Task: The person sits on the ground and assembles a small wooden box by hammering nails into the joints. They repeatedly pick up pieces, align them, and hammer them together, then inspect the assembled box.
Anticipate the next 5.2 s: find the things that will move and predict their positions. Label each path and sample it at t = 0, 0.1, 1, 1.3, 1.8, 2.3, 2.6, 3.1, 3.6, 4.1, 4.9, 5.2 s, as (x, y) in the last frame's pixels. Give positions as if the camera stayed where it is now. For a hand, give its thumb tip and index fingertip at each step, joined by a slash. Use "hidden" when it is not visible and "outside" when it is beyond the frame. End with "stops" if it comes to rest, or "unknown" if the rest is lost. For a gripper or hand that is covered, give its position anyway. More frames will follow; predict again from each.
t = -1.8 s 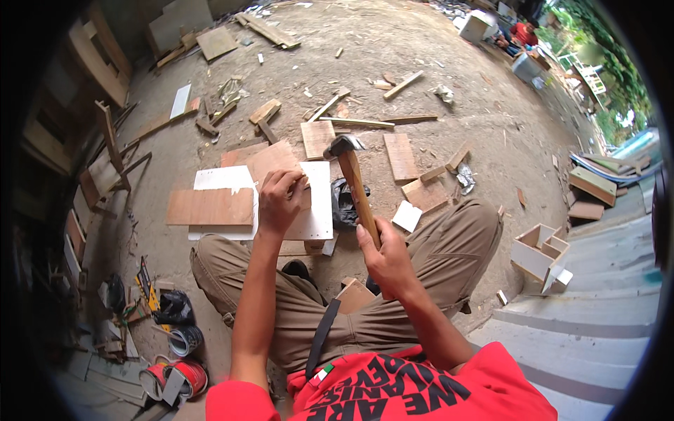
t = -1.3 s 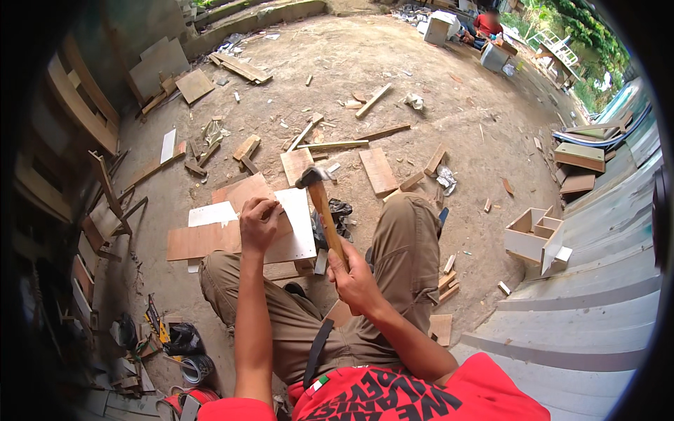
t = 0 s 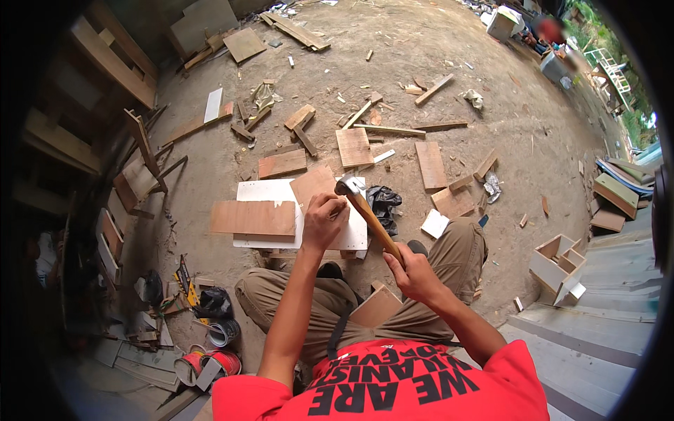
claw hammer with wooden handle: (369, 219) (375, 220) (381, 218) (383, 219) (379, 217) (384, 218) (380, 217) (387, 229) (379, 227) (385, 242) (391, 251) (393, 215)
left hand: (346, 208)/(344, 204) (347, 205)/(345, 201) (340, 206)/(342, 194) (343, 204)/(340, 198) (346, 206)/(343, 199) (346, 206)/(342, 201) (351, 216)/(330, 175) (341, 213)/(335, 178) (331, 173)/(323, 157) (330, 173)/(323, 161) stops
right hand: (387, 257)/(389, 249) (391, 259)/(393, 252) (397, 260)/(399, 252) (396, 259)/(397, 253) (394, 260)/(396, 251) (399, 258)/(401, 252) (395, 259)/(396, 248) (402, 268)/(405, 265) (393, 267)/(396, 258) (398, 280)/(401, 275) (400, 286)/(402, 282) (397, 268)/(398, 260)

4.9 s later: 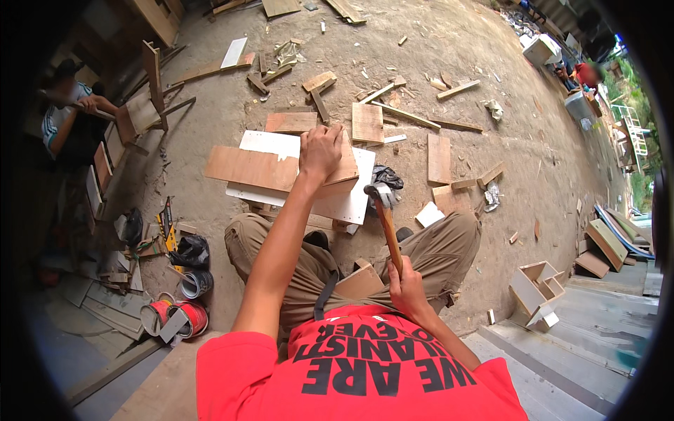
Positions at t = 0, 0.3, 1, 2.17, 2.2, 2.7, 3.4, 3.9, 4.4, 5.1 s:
claw hammer with wooden handle: (389, 226) (401, 189) (396, 210) (382, 208) (387, 215) (425, 177) (408, 192) (389, 221) (386, 204) (381, 213)
small four-sided plywood box: (331, 160) (329, 160) (333, 158) (332, 159) (333, 159) (332, 159) (334, 161) (329, 162) (329, 160) (323, 175)
left hand: (340, 133)/(338, 124) (338, 132)/(336, 124) (340, 131)/(337, 122) (341, 132)/(339, 124) (340, 132)/(338, 124) (339, 131)/(336, 123) (341, 132)/(339, 124) (335, 134)/(330, 123) (312, 157)/(319, 162) (284, 193)/(297, 197)
right hand: (391, 264)/(393, 260) (395, 243)/(397, 236) (395, 252)/(397, 249) (390, 247)/(393, 243) (392, 252)/(394, 249) (400, 236)/(400, 229) (398, 247)/(398, 248) (390, 258)/(393, 262) (382, 220)/(381, 234) (376, 224)/(375, 236)

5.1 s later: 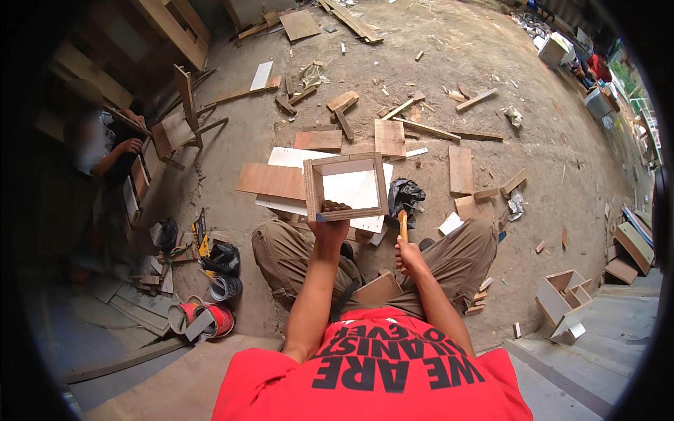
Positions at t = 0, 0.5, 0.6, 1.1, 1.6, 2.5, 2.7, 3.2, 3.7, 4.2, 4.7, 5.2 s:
claw hammer with wooden handle: (403, 225) (405, 226) (405, 226) (403, 229) (402, 230) (401, 233) (401, 234) (406, 232) (405, 231) (399, 236) (404, 234) (418, 205)
small four-sided plywood box: (345, 186) (354, 182) (352, 183) (348, 179) (351, 199) (345, 210) (346, 213) (354, 154) (349, 172) (347, 166) (350, 178) (361, 177)
left hand: (310, 203)/(321, 206) (317, 194)/(331, 181) (317, 197)/(328, 185) (320, 194)/(330, 182) (316, 190)/(325, 196) (318, 190)/(321, 201) (317, 189)/(322, 204) (363, 181)/(352, 179) (363, 203)/(356, 195) (354, 169)/(349, 165) (334, 169)/(332, 173) (370, 159)/(360, 145)
right hand: (398, 236)/(397, 247) (397, 238)/(399, 250) (397, 237)/(398, 250) (395, 240)/(398, 253) (393, 245)/(400, 254) (393, 250)/(399, 257) (392, 250)/(398, 257) (392, 247)/(401, 255) (395, 238)/(399, 250) (397, 236)/(398, 246) (408, 231)/(401, 244) (415, 212)/(422, 212)

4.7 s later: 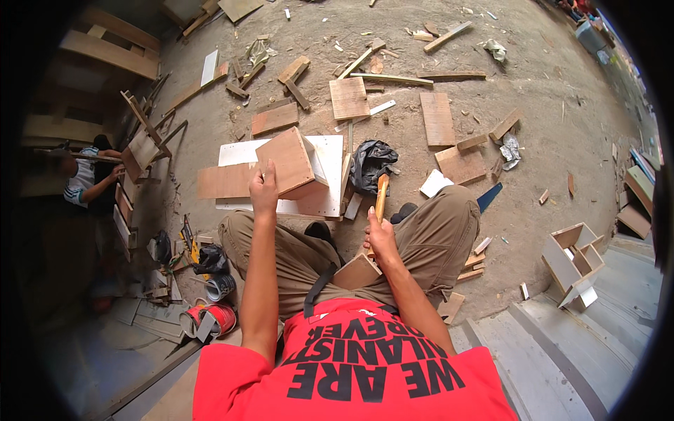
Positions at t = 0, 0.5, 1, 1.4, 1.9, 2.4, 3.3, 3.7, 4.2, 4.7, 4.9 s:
claw hammer with wooden handle: (380, 202) (395, 165) (400, 177) (400, 177) (400, 177) (400, 177) (395, 176) (393, 180) (388, 179) (391, 148) (370, 132)
small metal nail: hidden hidden hidden hidden (376, 165) (340, 145) hidden hidden hidden hidden hidden
left hand: (270, 161)/(275, 162) (305, 140)/(293, 126) (306, 146)/(293, 129) (305, 149)/(291, 132) (309, 144)/(294, 127) (332, 145)/(331, 136) (299, 130)/(298, 131) (299, 131)/(300, 130) (296, 131)/(295, 133) (303, 122)/(303, 125) (301, 122)/(303, 121)
right hand: (372, 207)/(369, 221) (385, 178)/(395, 177) (370, 171)/(373, 168) (372, 171)/(374, 170) (375, 164)/(377, 162) (348, 154)/(346, 149) (380, 173)/(395, 172) (391, 183)/(394, 185) (382, 181)/(394, 182) (373, 149)/(385, 154) (343, 140)/(357, 140)

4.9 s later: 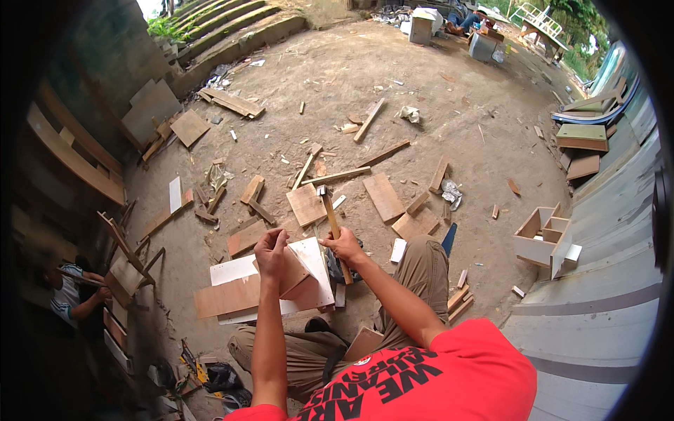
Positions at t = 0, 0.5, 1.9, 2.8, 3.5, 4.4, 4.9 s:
claw hammer with wooden handle: (335, 227) (333, 257) (318, 249) (332, 233) stops
small metal nail: hidden (306, 287) hidden hidden (275, 278) stops
left hand: (283, 233)/(284, 232) (301, 291)/(301, 287) (279, 282)/(279, 280) (267, 283)/(270, 279) (276, 280)/(272, 275) (279, 282)/(277, 278) (280, 282)/(277, 279)
right hand: (319, 240)/(329, 237) (311, 289)/(321, 280) (309, 277)/(322, 267) (310, 265)/(322, 259) (317, 255)/(328, 251) stops

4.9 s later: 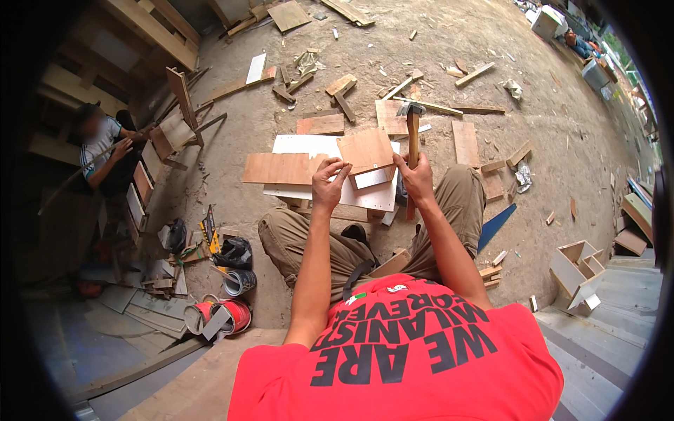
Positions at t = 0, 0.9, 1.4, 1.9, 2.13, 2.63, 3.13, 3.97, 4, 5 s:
claw hammer with wooden handle: (413, 147) (376, 175) (379, 182) (380, 182) (387, 168) (379, 170) (387, 171) (377, 182) stops
right hand: (395, 155)/(405, 158) (385, 195)/(385, 187) (392, 205)/(392, 198) (393, 206)/(394, 197) (395, 200)/(395, 187) (388, 198)/(389, 190) (393, 194)/(396, 187) (386, 208)/(387, 198) stops

